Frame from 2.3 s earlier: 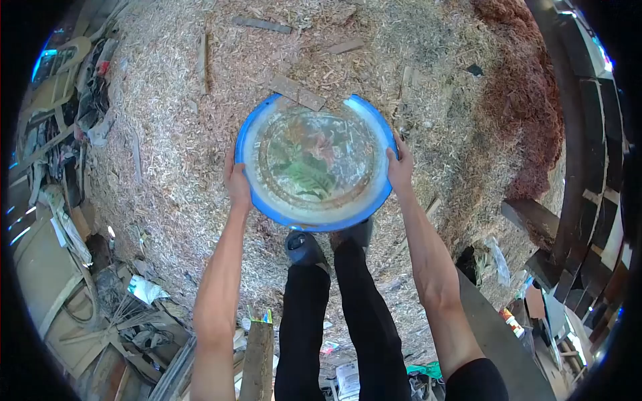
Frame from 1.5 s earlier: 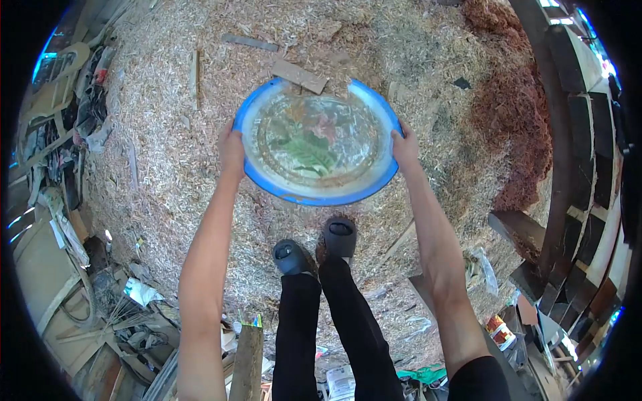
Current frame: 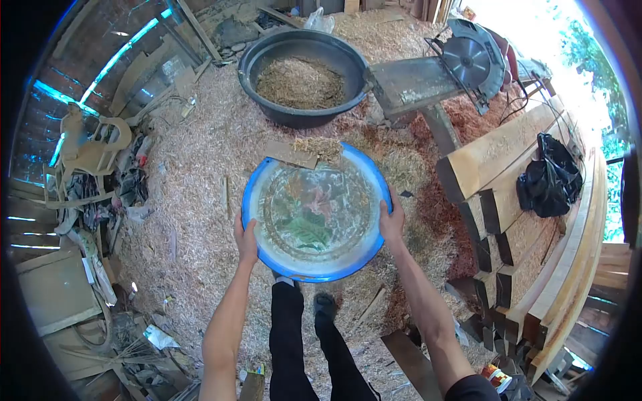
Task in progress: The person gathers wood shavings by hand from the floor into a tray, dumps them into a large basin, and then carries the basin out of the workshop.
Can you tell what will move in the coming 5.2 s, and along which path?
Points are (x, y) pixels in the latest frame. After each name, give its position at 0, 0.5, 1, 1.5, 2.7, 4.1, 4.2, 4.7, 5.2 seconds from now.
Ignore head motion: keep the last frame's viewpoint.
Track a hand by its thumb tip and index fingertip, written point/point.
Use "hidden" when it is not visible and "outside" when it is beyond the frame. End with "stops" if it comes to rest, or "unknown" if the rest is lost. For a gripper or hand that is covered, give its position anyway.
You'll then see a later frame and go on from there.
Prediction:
round blue-rimmed floral tray: (316, 209) (286, 130) (288, 135) (320, 233) (300, 345) (264, 299) (265, 300) (268, 295) (268, 294)
short flat wood board: (291, 154) (268, 74) hidden hidden hidden hidden hidden hidden hidden
left hand: (253, 220)/(243, 209) (219, 117)/(219, 113) (223, 114)/(228, 120) (257, 212)/(256, 206) (257, 352)/(253, 345) (231, 318)/(225, 313) (234, 319)/(228, 314) (243, 320)/(236, 315) (203, 279)/(194, 277)
right hand: (384, 200)/(391, 186) (355, 114)/(361, 104) (357, 121)/(357, 116) (391, 235)/(397, 219) (340, 338)/(343, 327) (288, 286)/(289, 276) (290, 288)/(291, 277) (296, 286)/(297, 277) (253, 240)/(252, 228)

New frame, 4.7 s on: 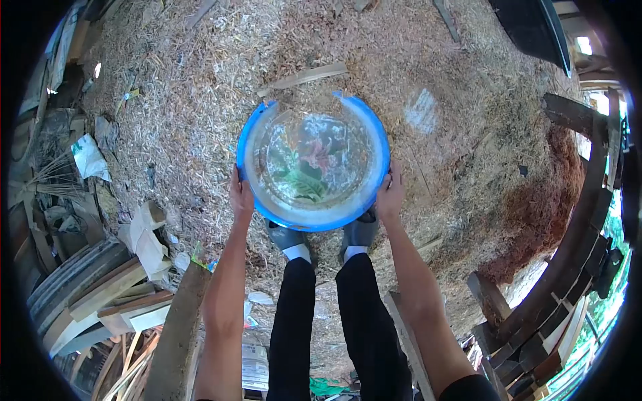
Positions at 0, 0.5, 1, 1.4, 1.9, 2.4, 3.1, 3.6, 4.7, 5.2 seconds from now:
long pale wood strip: (303, 77) (303, 77) (303, 77) (303, 77) (307, 84) (238, 60) (205, 75) stops
brown wooden stick: outside outside outside outside (402, 2) stops
heap of wood shavings: hidden hidden hidden hidden hidden hidden (299, 45) (303, 47) (314, 106) (314, 132)
left hand: (243, 180)/(233, 164) (229, 65)/(212, 56) (294, 7)/outside (304, 15)/outside (328, 85)/(328, 51) (245, 47)/(234, 42) (266, 24)/(246, 14) (274, 22)/(262, 13) (284, 91)/(275, 71) (306, 149)/(304, 121)
right hand: (389, 175)/(396, 161) (392, 61)/(403, 47) outside (396, 14)/outside (350, 51)/(358, 30) (358, 48)/(369, 27) (339, 9)/outside (330, 18)/(332, 6) (347, 73)/(349, 54) (329, 119)/(326, 94)

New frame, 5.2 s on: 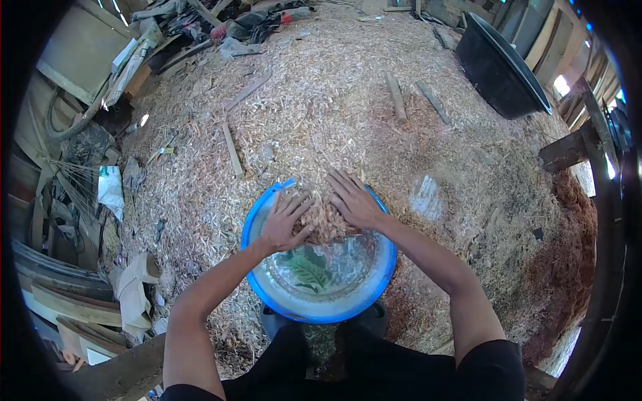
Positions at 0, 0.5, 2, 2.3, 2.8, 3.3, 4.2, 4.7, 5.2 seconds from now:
heap of wood shavings: (321, 216) (321, 207) (321, 207) (321, 207) (323, 207) (322, 207) (324, 199) (324, 200) (323, 217)
left hand: (311, 225)/(311, 196) (287, 134)/(272, 117) (311, 113)/(301, 102) (313, 129)/(301, 117) (312, 144)/(301, 138) (303, 193)/(298, 174) (308, 136)/(296, 125) (318, 149)/(307, 143) (313, 191)/(301, 173)
right hand: (335, 196)/(333, 173) (358, 131)/(368, 115) (321, 109)/(326, 100) (325, 125)/(331, 115) (331, 144)/(339, 137) (336, 188)/(336, 167) (362, 141)/(378, 131) (336, 144)/(335, 138) (328, 182)/(325, 165)

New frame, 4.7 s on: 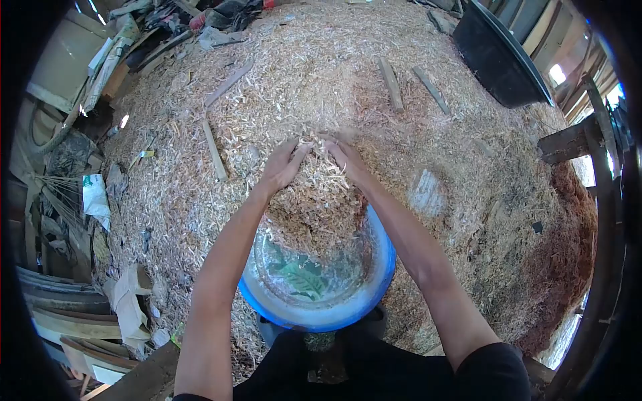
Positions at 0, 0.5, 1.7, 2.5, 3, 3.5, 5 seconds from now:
heap of wood shavings: (316, 200) (316, 219) (311, 253) (311, 245) stops
left hand: (307, 147)/(295, 139) (303, 196)/(290, 174) unknown
right hand: (328, 140)/(325, 132) (320, 186)/(316, 165) (327, 264)/(323, 231) (312, 113)/(317, 93) (309, 123)/(309, 108) (310, 156)/(307, 146) (327, 277)/(317, 247)

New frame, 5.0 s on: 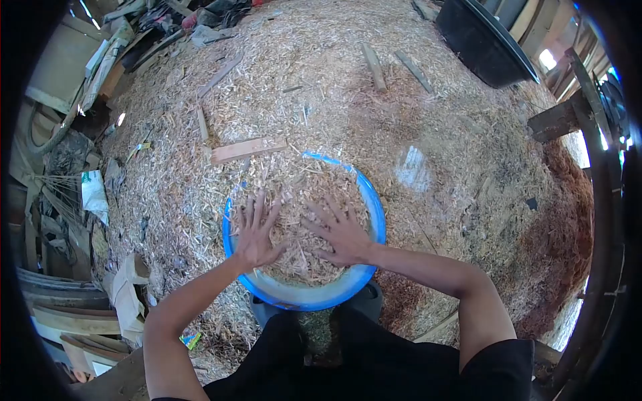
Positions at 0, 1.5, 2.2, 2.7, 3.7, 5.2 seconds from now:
round blue-rimmed floral tray: (304, 233) (304, 233) (308, 216) (355, 207) hidden (493, 14)
heap of wood shavings: (301, 226) (299, 228) (308, 211) (347, 206) (575, 73) (477, 31)
left hand: (289, 241)/(279, 202) (276, 261)/(262, 215) (231, 203)/(226, 197) (213, 140)/(205, 120) unknown
right hand: (316, 249)/(305, 219) (320, 238)/(321, 197) (382, 198)/(383, 191) (497, 176)/(484, 172) unknown

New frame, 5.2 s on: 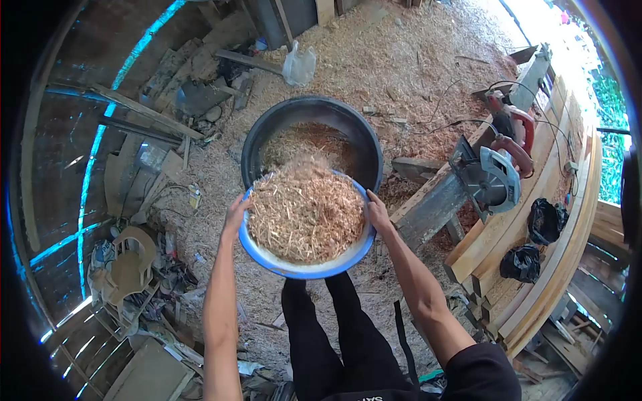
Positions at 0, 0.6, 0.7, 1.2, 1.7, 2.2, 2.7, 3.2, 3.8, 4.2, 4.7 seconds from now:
round blue-rimmed floral tray: (307, 224) (308, 188) (309, 188) (313, 197) (317, 209) (315, 270) (313, 376) outside outside (399, 399) (394, 396)
heap of wood shavings: (306, 214) (311, 164) (312, 157) (308, 149) stops
left hand: (248, 200)/(245, 195) (253, 152)/(265, 162) (254, 153)/(265, 164) (254, 171)/(256, 184) (252, 190)/(260, 203) (207, 246)/(232, 240) (201, 337)/(231, 334) outside/(258, 397) (345, 397)/(354, 394) (352, 396)/(365, 391) outside
right hand: (369, 202)/(368, 188) (368, 170)/(364, 164) (368, 171)/(364, 164) (371, 180)/(367, 178) (375, 186)/(373, 190) (403, 234)/(405, 209) (403, 373)/(425, 346) outside/(395, 389) (426, 393)/(433, 382) (440, 392)/(449, 378) (439, 375)/(442, 362)

